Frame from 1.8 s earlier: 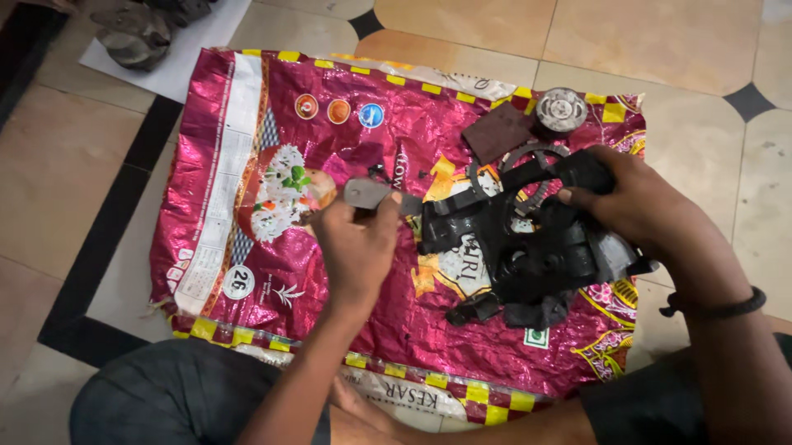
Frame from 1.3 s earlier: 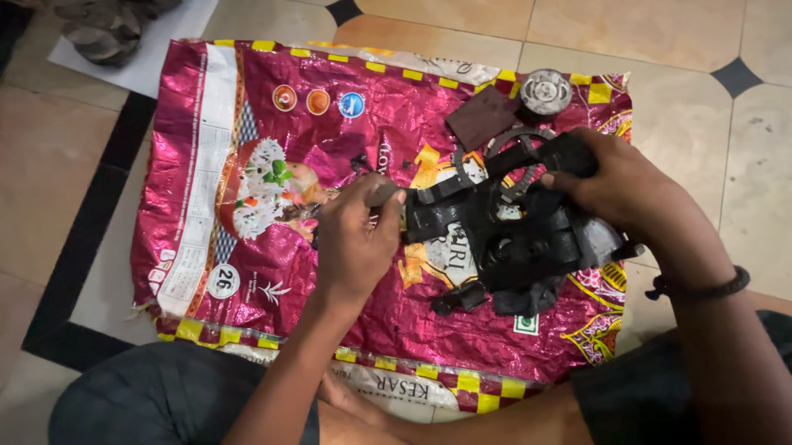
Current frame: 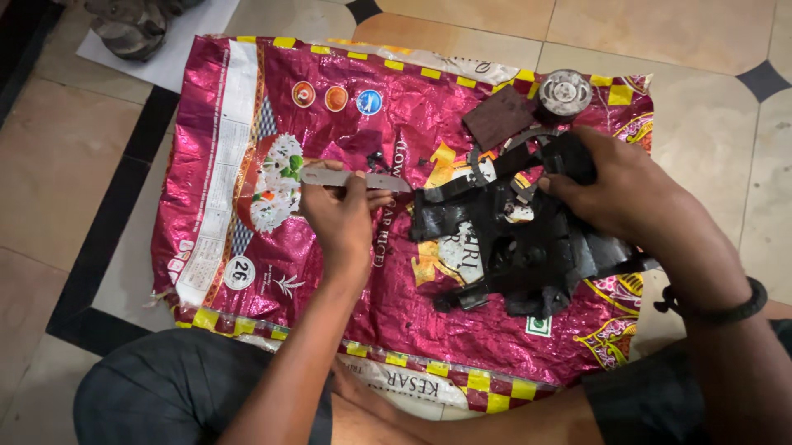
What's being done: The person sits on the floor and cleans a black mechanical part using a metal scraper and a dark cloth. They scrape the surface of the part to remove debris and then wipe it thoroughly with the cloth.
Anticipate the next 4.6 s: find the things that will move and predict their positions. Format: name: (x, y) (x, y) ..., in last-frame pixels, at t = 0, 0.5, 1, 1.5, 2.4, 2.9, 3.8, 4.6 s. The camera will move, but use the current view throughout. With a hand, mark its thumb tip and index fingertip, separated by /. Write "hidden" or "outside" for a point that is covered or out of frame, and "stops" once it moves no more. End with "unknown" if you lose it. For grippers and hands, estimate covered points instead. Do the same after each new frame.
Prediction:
black mechanical housing part: (522, 222) (525, 221) (526, 219) (529, 219) (539, 218) (536, 216) (532, 220) (528, 218)
flat metal scraper blade: (355, 180) (366, 183) (397, 174) (407, 182) (466, 196) (472, 223) (466, 196) (445, 186)
left hand: (358, 173)/(337, 162) (369, 175)/(352, 165) (414, 172)/(405, 162) (420, 173)/(410, 165) (484, 201)/(483, 198) (494, 212)/(494, 211) (486, 196)/(487, 191) (464, 186)/(466, 182)
right hand: (549, 186)/(575, 138) (546, 183)/(576, 132) (550, 182)/(576, 145) (551, 180)/(580, 129) (571, 175)/(574, 152) (570, 172)/(575, 150) (557, 180)/(574, 148) (552, 177)/(577, 135)

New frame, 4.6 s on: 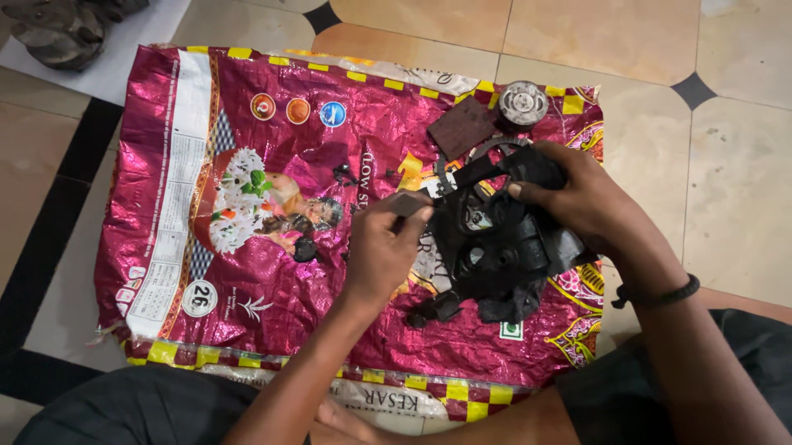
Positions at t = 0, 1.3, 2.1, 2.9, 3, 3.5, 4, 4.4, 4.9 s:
flat metal scraper blade: (412, 205) (453, 228) (455, 238) (457, 230) (464, 232) (465, 245) (454, 250) (442, 246) (441, 236)
left hand: (431, 205)/(433, 200) (469, 234)/(470, 231) (466, 244)/(468, 240) (474, 237)/(474, 230) (477, 237)/(480, 229) (477, 253)/(476, 243) (464, 259)/(467, 255) (455, 251)/(458, 251) (456, 235)/(452, 237)
right hand: (513, 192)/(533, 151) (528, 195)/(528, 188) (531, 193)/(530, 181) (527, 197)/(522, 186) (527, 196)/(521, 185) (527, 196)/(523, 186) (524, 197)/(520, 182) stops

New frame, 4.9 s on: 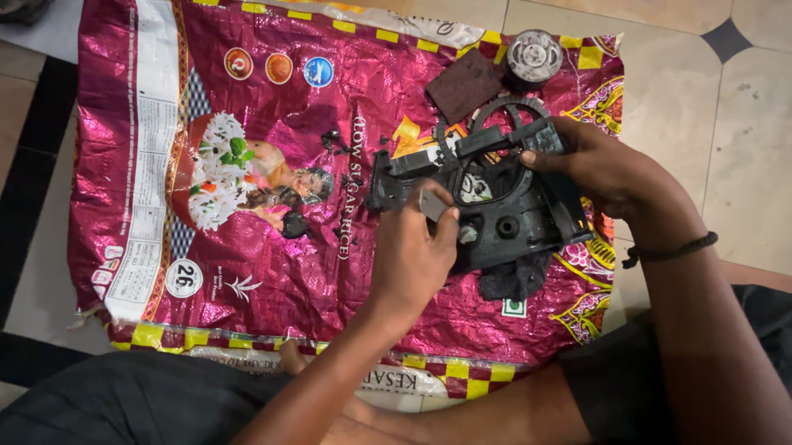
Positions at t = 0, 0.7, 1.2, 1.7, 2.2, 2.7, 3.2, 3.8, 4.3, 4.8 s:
black mechanical housing part: (488, 199) (488, 199) (484, 202) (484, 197) (478, 200) (476, 192) (474, 193) (476, 198) (469, 201) (463, 208)
flat metal scraper blade: (437, 209) (452, 225) (450, 216) (471, 219) (469, 217) (494, 222) (481, 229) (466, 190) (472, 189) (452, 170)
left hand: (453, 208)/(449, 209) (467, 223)/(466, 216) (464, 227)/(465, 217) (490, 223)/(489, 214) (480, 216)/(481, 208) (514, 222)/(511, 206) (494, 225)/(491, 217) (476, 183)/(469, 176) (481, 193)/(482, 180) (468, 168)/(462, 154)
right hand: (522, 157)/(520, 141) (518, 158)/(517, 145) (519, 159)/(521, 140) (516, 159)/(516, 138) (516, 161)/(521, 134) (515, 154)/(530, 125) (512, 153)/(523, 129) (510, 156)/(508, 137) (502, 156)/(515, 124) (508, 136)/(504, 138)

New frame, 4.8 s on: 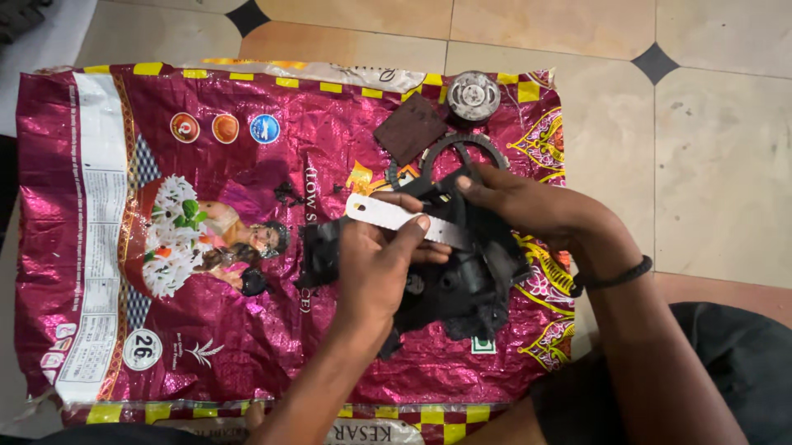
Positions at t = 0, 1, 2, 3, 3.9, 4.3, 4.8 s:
black mechanical housing part: (433, 250) (421, 259) (421, 259) (421, 259) (414, 242) (418, 238) (410, 253)
flat metal scraper blade: (408, 222) (332, 200) (341, 209) hidden (130, 314) stops
dark cloth rag: (476, 319) (436, 202) (442, 183) (522, 149) (500, 166) (497, 162) (497, 171)
left hand: (423, 218)/(418, 205) (342, 194)/(340, 181) (333, 211)/(335, 191) (190, 215)/(136, 191) (315, 227)/(299, 220) (327, 233)/(310, 232) (318, 226)/(308, 225)
right hand: (462, 183)/(464, 181) (450, 165)/(440, 139) (454, 153)/(443, 131) (576, 85)/(585, 77) (472, 210)/(479, 179) (457, 164)/(480, 164) (490, 220)/(475, 178)

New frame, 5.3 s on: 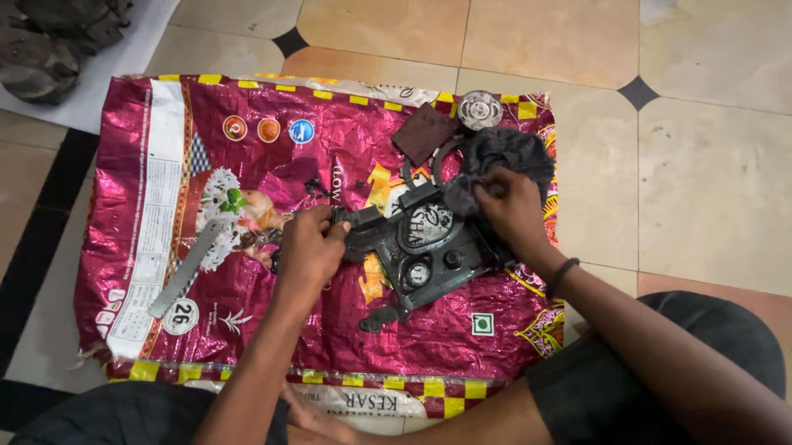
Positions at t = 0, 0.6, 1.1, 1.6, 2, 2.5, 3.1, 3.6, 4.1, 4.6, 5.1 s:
black mechanical housing part: (431, 239) (428, 242) (430, 243) (441, 245) (470, 252) (470, 252) (470, 252) (455, 233) (470, 243) (495, 228) (485, 223)
dark cloth rag: (501, 167) (505, 169) (509, 184) (522, 166) (616, 134) (564, 110) (405, 147) (332, 204) (282, 357) (450, 331) (433, 319)
left hand: (344, 223)/(333, 228) (344, 218)/(334, 220) (344, 218)/(337, 214) (356, 191)/(351, 172) (360, 175)/(347, 145) (428, 174)/(432, 137) (258, 104)/(285, 86) (238, 196)/(283, 116) (255, 345)/(169, 226) (504, 338)/(519, 311) (475, 360)/(488, 323)
right hand: (476, 186)/(483, 185) (482, 203)/(484, 193) (501, 249)/(482, 195) (576, 149)/(580, 145) (614, 108)/(624, 85) (595, 64)/(499, 3) (530, 33)/(510, 45) (456, 191)/(459, 173) (492, 205)/(504, 214) (539, 198)/(524, 205) (524, 197)/(515, 207)

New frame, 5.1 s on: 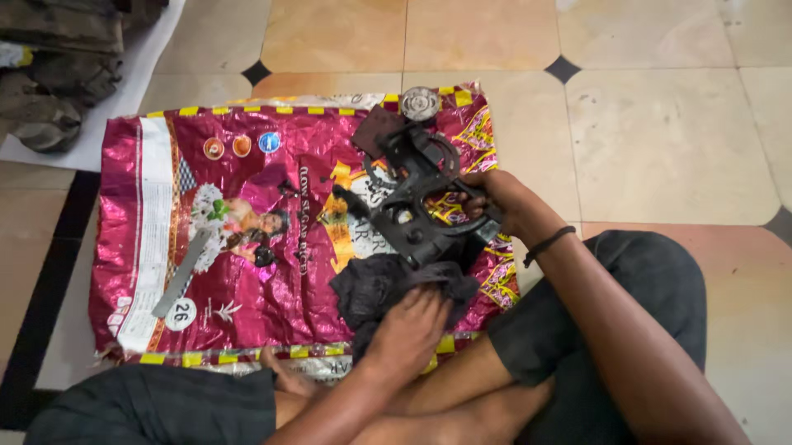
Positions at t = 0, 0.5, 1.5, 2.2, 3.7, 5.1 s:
black mechanical housing part: (427, 204) (415, 193) (415, 179) (416, 184) stops
dark cloth rag: (394, 297) (390, 307) (364, 307) (342, 296) (348, 306) (355, 302)
left hand: (436, 329)/(444, 294) (414, 301)/(428, 272) (340, 280)/(355, 260) (374, 284)/(371, 269) (419, 287)/(416, 259) (401, 276)/(400, 260)
right hand: (466, 177)/(459, 188) (459, 176)/(457, 186) (461, 175)/(459, 181) (466, 187)/(458, 195) (463, 190)/(455, 197) (459, 192)/(450, 198)

